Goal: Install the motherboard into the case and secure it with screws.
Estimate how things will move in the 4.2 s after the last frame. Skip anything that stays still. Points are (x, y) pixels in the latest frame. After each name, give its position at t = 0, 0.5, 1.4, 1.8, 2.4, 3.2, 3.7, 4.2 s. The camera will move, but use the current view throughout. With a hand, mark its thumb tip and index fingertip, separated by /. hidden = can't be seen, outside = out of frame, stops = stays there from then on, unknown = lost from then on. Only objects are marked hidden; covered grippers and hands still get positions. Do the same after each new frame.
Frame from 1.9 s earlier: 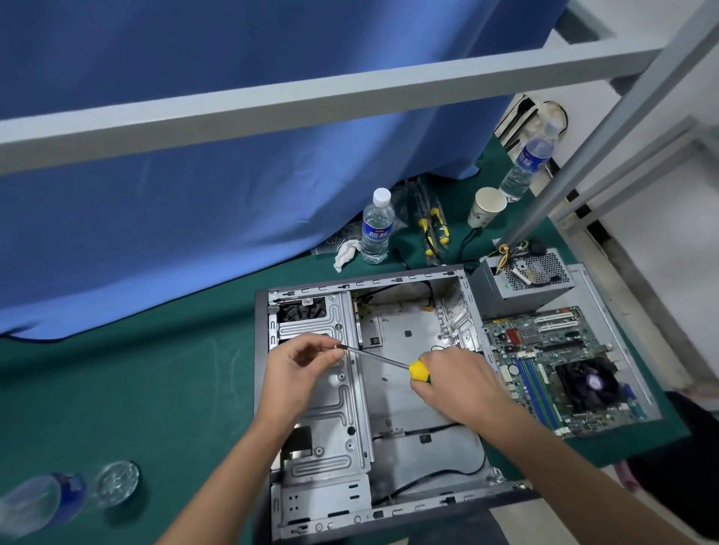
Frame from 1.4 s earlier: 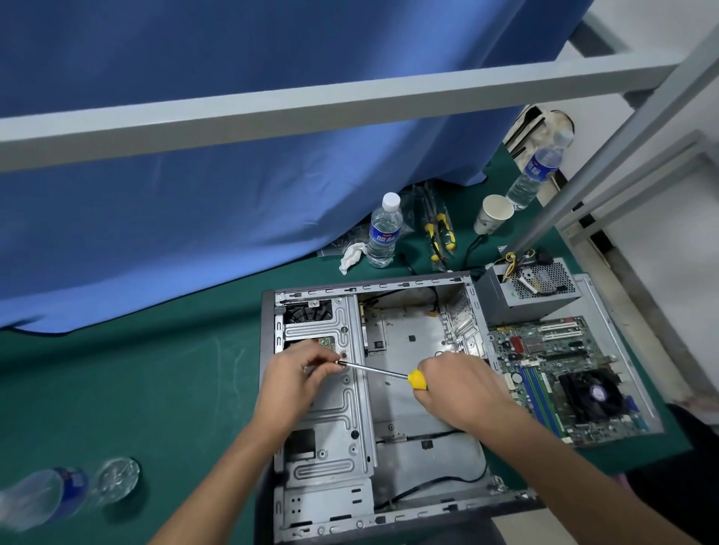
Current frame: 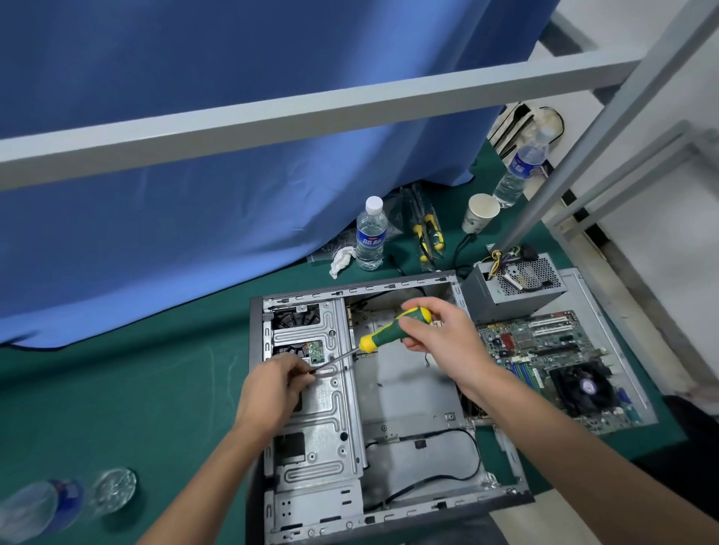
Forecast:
green and yellow screwdriver: (367, 344) (321, 292) (297, 281) (297, 286) (297, 283) (294, 279) (298, 281) (302, 283)
small screw: (311, 371) hidden hidden hidden (297, 307) (298, 306) (302, 311) (305, 311)
left hand: (311, 375)/(311, 374) (297, 322)/(301, 319) (295, 309)/(297, 309) (294, 307)/(298, 309) (284, 343)/(271, 316) (291, 348)/(280, 323) (291, 347)/(264, 313) (293, 348)/(268, 317)
right hand: (401, 320)/(402, 311) (336, 275)/(333, 252) (302, 275)/(283, 254) (303, 277)/(279, 258) (307, 263)/(287, 254) (297, 261)/(284, 259) (277, 249)/(283, 242) (282, 250)/(292, 245)

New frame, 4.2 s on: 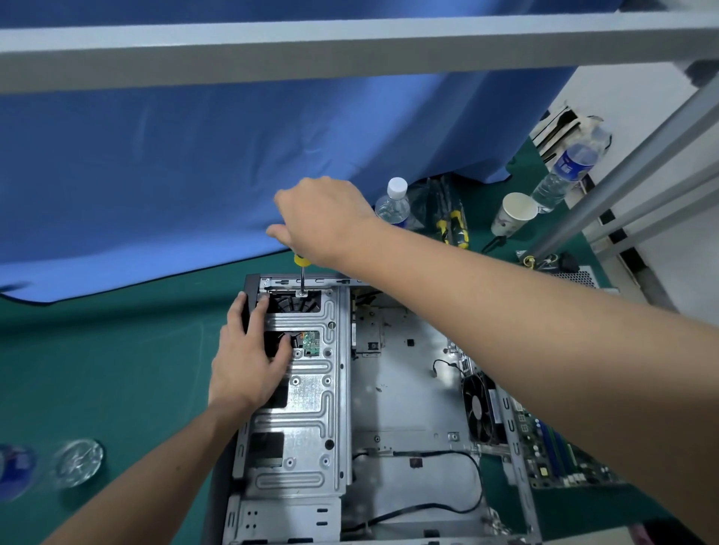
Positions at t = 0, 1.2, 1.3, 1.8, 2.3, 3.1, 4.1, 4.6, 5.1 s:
green and yellow screwdriver: (302, 261) (301, 278) (300, 278) (301, 269) (301, 260) (299, 260) (295, 280) (290, 263) (449, 339)
right hand: (283, 219)/(296, 214) (267, 216)/(287, 221) (279, 232)/(280, 218) (276, 230)/(280, 214) (304, 227)/(285, 228) (297, 231)/(293, 220) (274, 227)/(279, 221) (274, 246)/(295, 228) (449, 387)/(453, 375)

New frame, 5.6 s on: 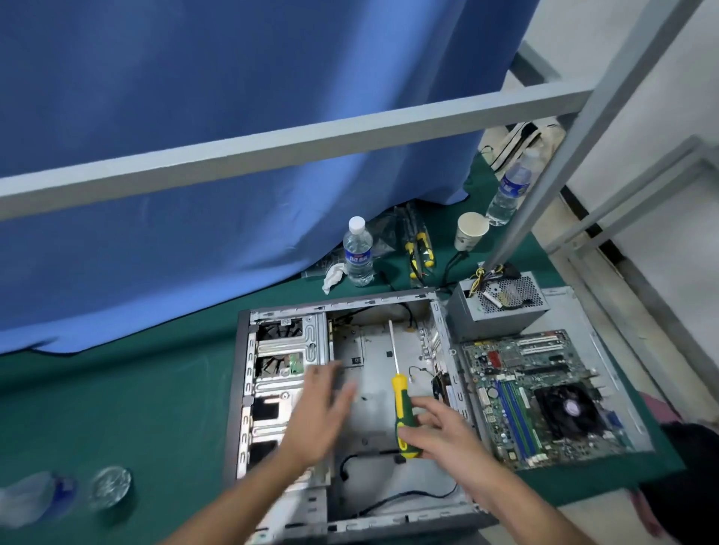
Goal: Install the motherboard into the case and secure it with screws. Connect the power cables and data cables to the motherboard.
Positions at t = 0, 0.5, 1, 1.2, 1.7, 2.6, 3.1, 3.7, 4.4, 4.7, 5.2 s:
green and yellow screwdriver: (400, 383) (293, 409) (291, 377) (290, 402) stops
green motherboard with CPU fan: (539, 397) (539, 397) (539, 397) (539, 397) (546, 395) (596, 406) (467, 380) (407, 382) (385, 349) stops
left hand: (346, 376)/(336, 363) (297, 414)/(289, 431) (341, 410)/(318, 381) (447, 433)/(429, 385) (556, 445)/(538, 404) (552, 379)/(536, 391) (414, 373)/(395, 358) (343, 361)/(345, 367) (331, 393)/(317, 373) (319, 401)/(320, 383) (332, 400)/(322, 375)
right hand: (399, 436)/(399, 407) (423, 437)/(414, 392) (455, 418)/(443, 384) (513, 412)/(508, 372) (582, 431)/(543, 380) (667, 443)/(611, 360) (496, 435)/(462, 339) (420, 387)/(415, 321) (390, 392)/(378, 316) (390, 387)/(379, 318) (387, 385)/(377, 316)

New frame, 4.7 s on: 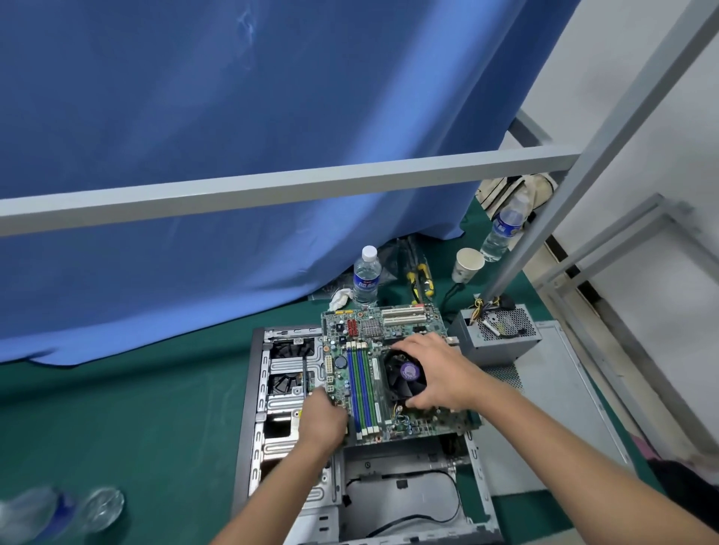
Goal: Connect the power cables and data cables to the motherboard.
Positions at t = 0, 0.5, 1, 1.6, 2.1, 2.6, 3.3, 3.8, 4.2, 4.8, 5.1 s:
black cable with connector: (430, 518) (430, 518) (430, 518) (430, 518) (403, 458) (429, 461) (455, 476) (372, 486) (334, 453) (365, 439) (365, 441)
left hand: (333, 415)/(333, 399) (344, 414)/(334, 391) (355, 422)/(326, 369) (347, 422)/(347, 384) (346, 437)/(346, 397) (388, 431)/(385, 415) (466, 464)/(463, 483) (387, 391)/(389, 411) (356, 361)/(360, 368) (406, 352)/(408, 322) (391, 325)/(387, 334)
right hand: (403, 402)/(392, 337) (399, 401)/(390, 336) (398, 392)/(399, 345) (429, 493)/(401, 476) (422, 478)/(411, 469) (431, 462)/(421, 455) (474, 449)/(465, 411) (439, 398)/(435, 366) (408, 355)/(398, 347) (416, 338)/(405, 327) (409, 339)/(412, 330)

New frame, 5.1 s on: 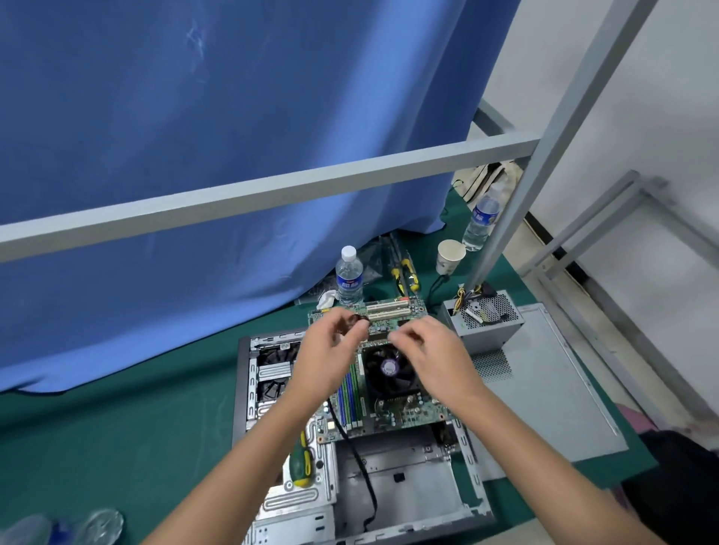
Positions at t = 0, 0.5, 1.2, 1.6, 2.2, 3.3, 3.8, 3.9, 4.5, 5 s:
green motherboard with CPU fan: (376, 366) (379, 367) (393, 427) stops
black cable with connector: (346, 438) (335, 478) (336, 485) (343, 486) (386, 513) (355, 474) (359, 462) (358, 463) (349, 460) (326, 460)
left hand: (368, 323)/(365, 332) (308, 370)/(313, 374) (319, 389)/(321, 398) (337, 399)/(337, 409) (406, 415)/(408, 413) (371, 372)/(372, 388) (368, 367)/(372, 375) (371, 365)/(374, 375) (357, 365)/(365, 370) (315, 351)/(321, 354)
right hand: (387, 335)/(391, 325) (396, 395)/(372, 338) (409, 468)/(384, 392) (408, 473)/(384, 396) (410, 411)/(404, 397) (384, 379)/(382, 367) (382, 369)/(378, 359) (382, 369)/(376, 359) (374, 362)/(370, 354) (393, 362)/(389, 366)

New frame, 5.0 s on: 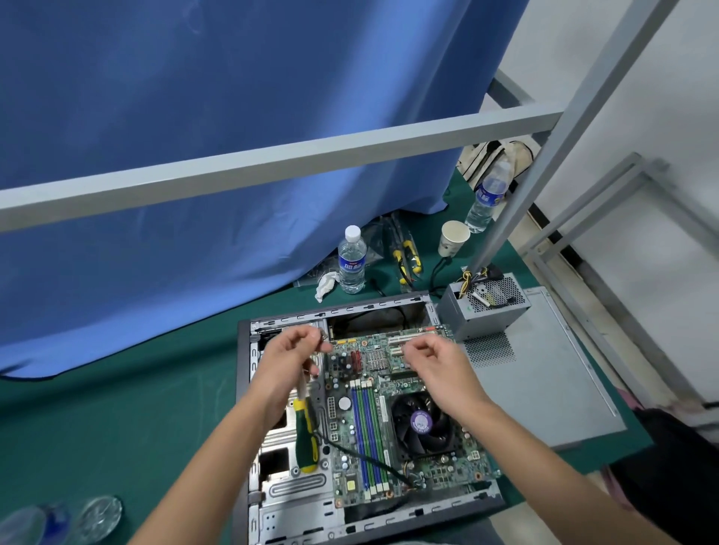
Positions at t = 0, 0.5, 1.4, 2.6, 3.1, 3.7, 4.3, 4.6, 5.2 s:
black cable with connector: (337, 447) (313, 449) (318, 440) (322, 430) (326, 438) stops
right hand: (404, 346)/(400, 350) (383, 364)/(386, 363) (378, 359)/(385, 370) (381, 360)/(384, 374) (386, 361)/(384, 373) stops

